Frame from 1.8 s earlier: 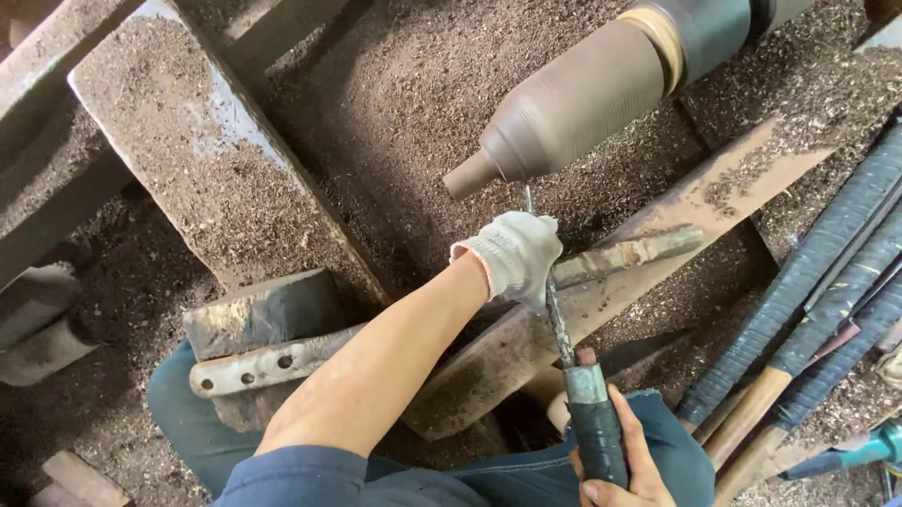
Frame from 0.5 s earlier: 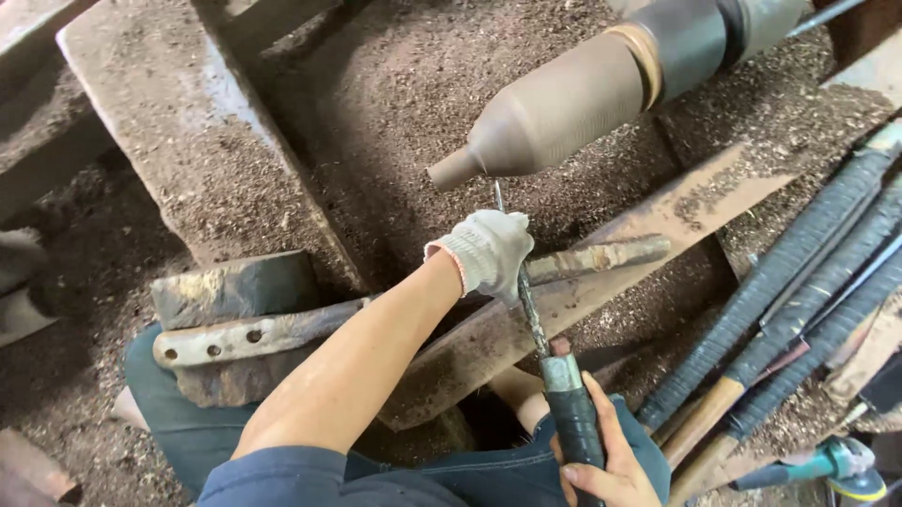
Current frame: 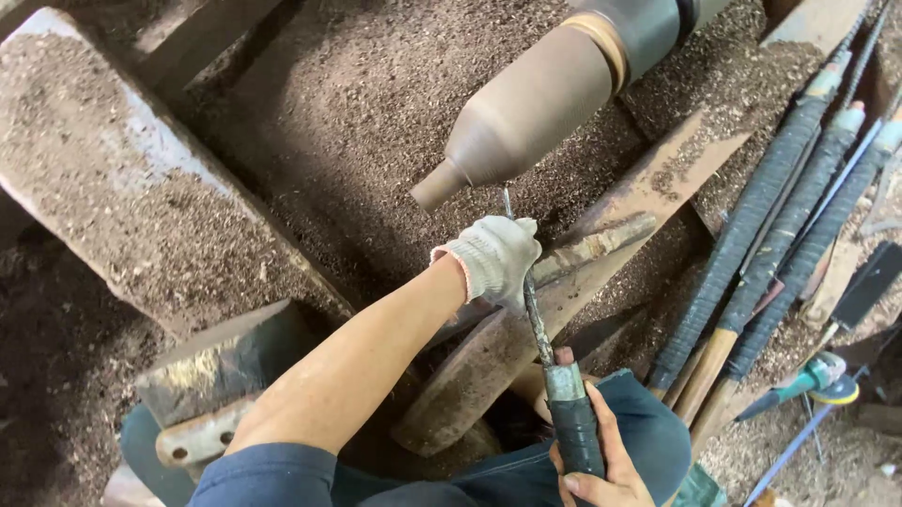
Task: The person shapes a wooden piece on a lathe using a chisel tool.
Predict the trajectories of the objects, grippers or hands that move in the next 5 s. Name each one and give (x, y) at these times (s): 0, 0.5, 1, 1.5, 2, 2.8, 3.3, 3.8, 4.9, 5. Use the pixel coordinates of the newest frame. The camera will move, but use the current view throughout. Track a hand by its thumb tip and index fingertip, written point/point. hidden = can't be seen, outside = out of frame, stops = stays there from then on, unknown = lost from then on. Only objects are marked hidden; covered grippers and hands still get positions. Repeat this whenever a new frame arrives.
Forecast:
long chisel with black wrapped handle: (555, 369) (550, 374) (565, 362) (573, 354) (581, 348) (576, 355) (588, 381) (595, 379) (595, 368) (589, 370)
left hand: (515, 304)/(512, 267) (512, 307)/(513, 268) (521, 308)/(512, 266) (523, 306)/(511, 265) (525, 301)/(510, 262) (528, 308)/(520, 256) (533, 288)/(551, 237) (547, 285)/(545, 264) stops
right hand: (572, 488)/(582, 384) (557, 493)/(576, 390) (595, 472)/(594, 371) (610, 466)/(602, 363) (627, 455)/(609, 352) (608, 464)/(607, 359) outside/(623, 399) (607, 496)/(623, 401) (615, 480)/(621, 380) (607, 481)/(617, 382)

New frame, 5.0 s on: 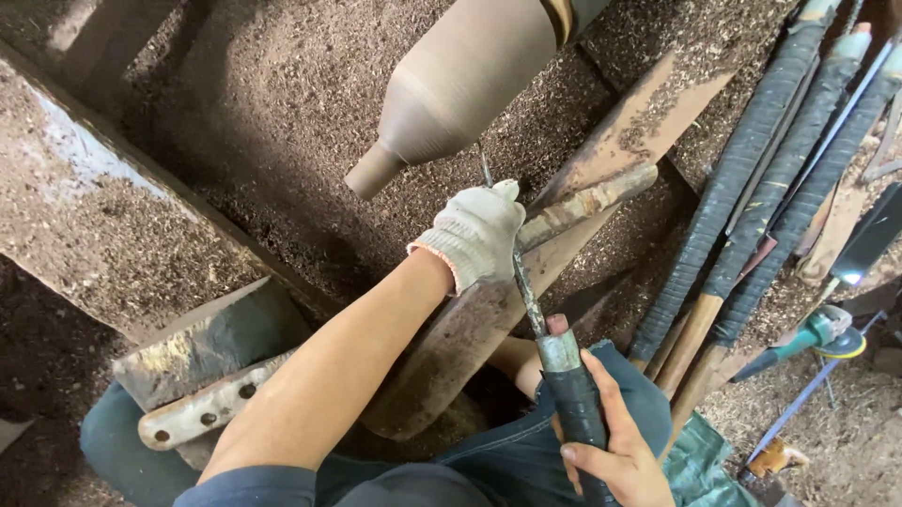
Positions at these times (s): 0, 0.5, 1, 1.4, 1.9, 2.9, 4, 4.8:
long chisel with black wrapped handle: (550, 341) (561, 337) (581, 323) (570, 326) (544, 346) (574, 316) (546, 340) (545, 336)
left hand: (505, 261)/(499, 235) (502, 257)/(496, 238) (503, 259)/(496, 236) (506, 260)/(498, 234) (501, 263)/(498, 241) (502, 260)/(487, 234) (491, 265)/(492, 231) (488, 278)/(478, 237)
right hand: (564, 451)/(581, 351) (587, 452)/(594, 353) (634, 428)/(616, 325) (610, 438)/(607, 331) (554, 457)/(577, 357) (627, 421)/(608, 317) (565, 451)/(577, 350) (573, 451)/(577, 345)

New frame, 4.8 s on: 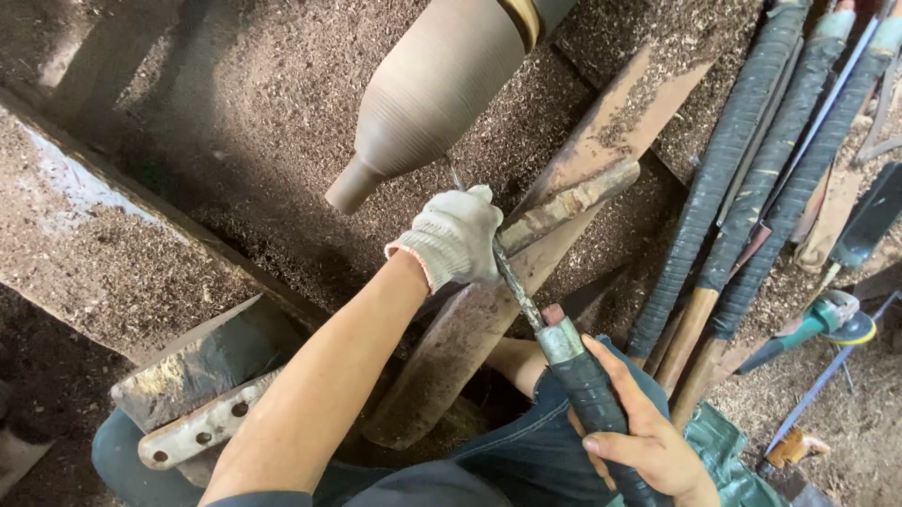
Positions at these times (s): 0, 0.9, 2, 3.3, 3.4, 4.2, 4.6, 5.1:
long chisel with black wrapped handle: (551, 332) (570, 307) (527, 360) (554, 332) (556, 330) (570, 309) (565, 313) (552, 344)
right hand: (587, 445)/(584, 339) (638, 407)/(603, 304) (531, 470)/(561, 371) (604, 442)/(589, 334) (606, 438)/(592, 332) (641, 405)/(609, 306) (633, 411)/(602, 313) (586, 462)/(587, 354)

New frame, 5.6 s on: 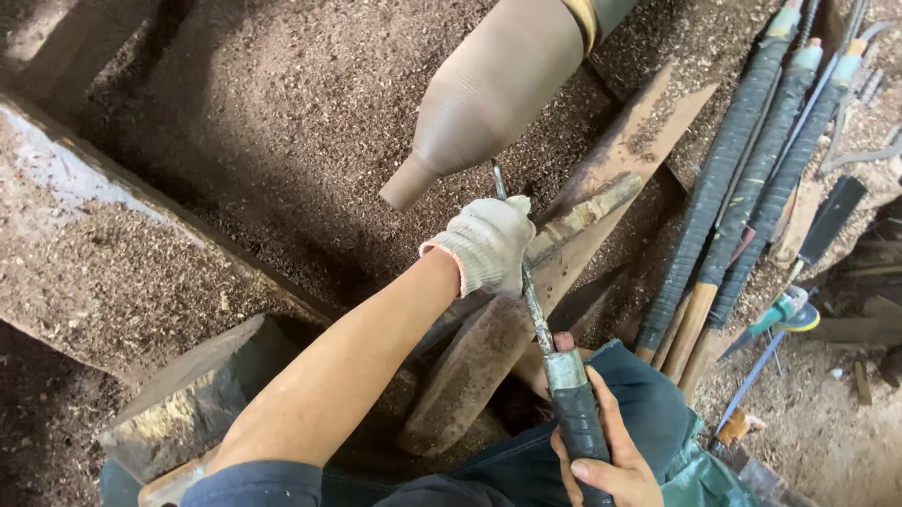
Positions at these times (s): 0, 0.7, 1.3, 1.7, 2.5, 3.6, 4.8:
long chisel with black wrapped handle: (555, 356) (571, 335) (572, 318) (574, 312) (576, 304) (558, 357) (583, 312)
left hand: (507, 279)/(502, 252) (505, 267)/(493, 243) (507, 276)/(489, 244) (507, 277)/(483, 242) (503, 273)/(482, 242) (511, 293)/(506, 248) (517, 274)/(493, 233)
right hand: (579, 465)/(585, 369) (621, 437)/(596, 339) (634, 412)/(597, 323) (638, 393)/(598, 311) (641, 383)/(603, 302) (586, 468)/(585, 373) (648, 402)/(607, 314)

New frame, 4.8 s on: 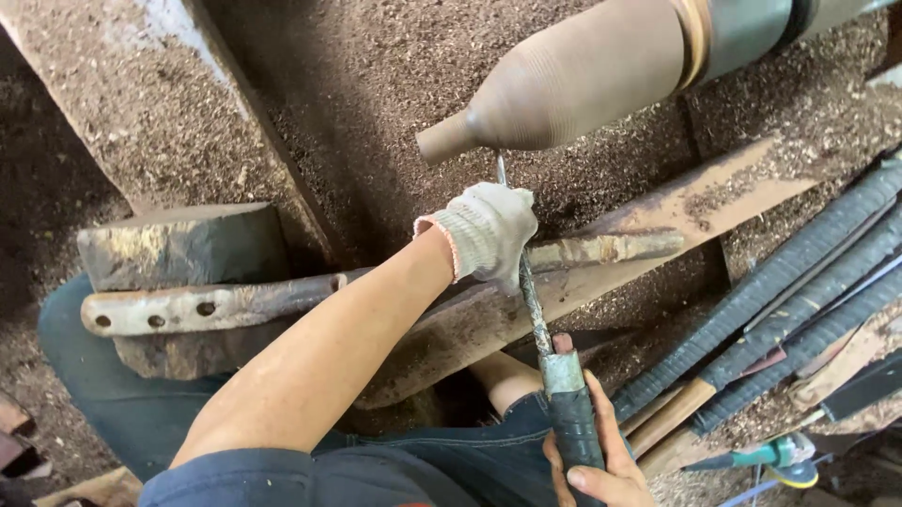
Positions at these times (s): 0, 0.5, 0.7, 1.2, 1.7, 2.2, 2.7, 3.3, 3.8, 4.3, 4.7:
long chisel with black wrapped handle: (554, 358) (564, 350) (566, 348) (563, 353) (548, 384) (538, 453) (541, 412) (559, 374) (556, 375) (541, 383) (533, 387)
left hand: (503, 290)/(500, 243) (510, 296)/(502, 243) (509, 292)/(500, 242) (509, 291)/(501, 244) (517, 304)/(524, 261) (505, 160)/(476, 109) (491, 166)/(480, 121) (526, 274)/(533, 240) (533, 273)/(535, 232) (531, 274)/(539, 245) (525, 282)/(536, 259)
right hand: (578, 480)/(582, 376) (598, 465)/(599, 367) (601, 457)/(599, 361) (597, 472)/(596, 372) outside/(572, 419) outside (569, 486)/(567, 441) (558, 505)/(582, 399) (553, 504)/(576, 399) (515, 502)/(555, 401) (501, 506)/(547, 415)

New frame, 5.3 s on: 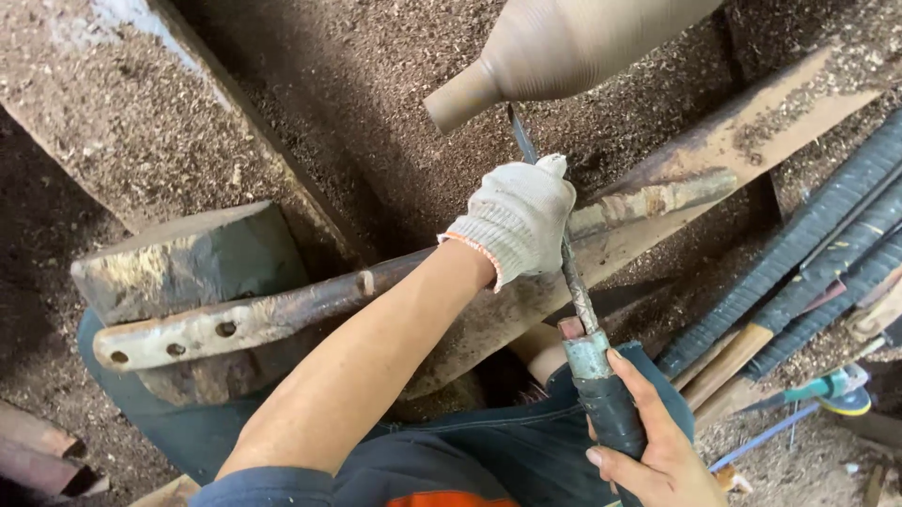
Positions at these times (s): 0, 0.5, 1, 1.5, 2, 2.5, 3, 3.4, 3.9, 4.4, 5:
long chisel with black wrapped handle: (588, 339) (596, 330) (593, 338) (575, 358) (556, 361) (617, 341) (620, 336) (605, 351) (592, 356) (618, 340) (624, 341)
wooden tool rest bar with three holes: (406, 269) (406, 269) (406, 269) (406, 269) (405, 273) (436, 261) (423, 269) stops
left hand: (547, 243)/(544, 217) (549, 245)/(542, 205) (551, 242)/(547, 219) (552, 251)/(556, 225) (546, 257)/(584, 205) (575, 246)/(575, 216) (573, 239)/(571, 220) (572, 248)/(574, 221) (569, 252)/(581, 222) (574, 250)/(568, 211) (573, 245)/(569, 219)
right hand: (589, 457)/(608, 353) (609, 443)/(618, 339) (597, 453)/(614, 349) (557, 474)/(590, 372) (526, 475)/(569, 377) (626, 472)/(628, 364) (641, 464)/(645, 367) (603, 470)/(619, 371) (575, 483)/(612, 406) (630, 459)/(639, 365) (633, 457)/(639, 364)

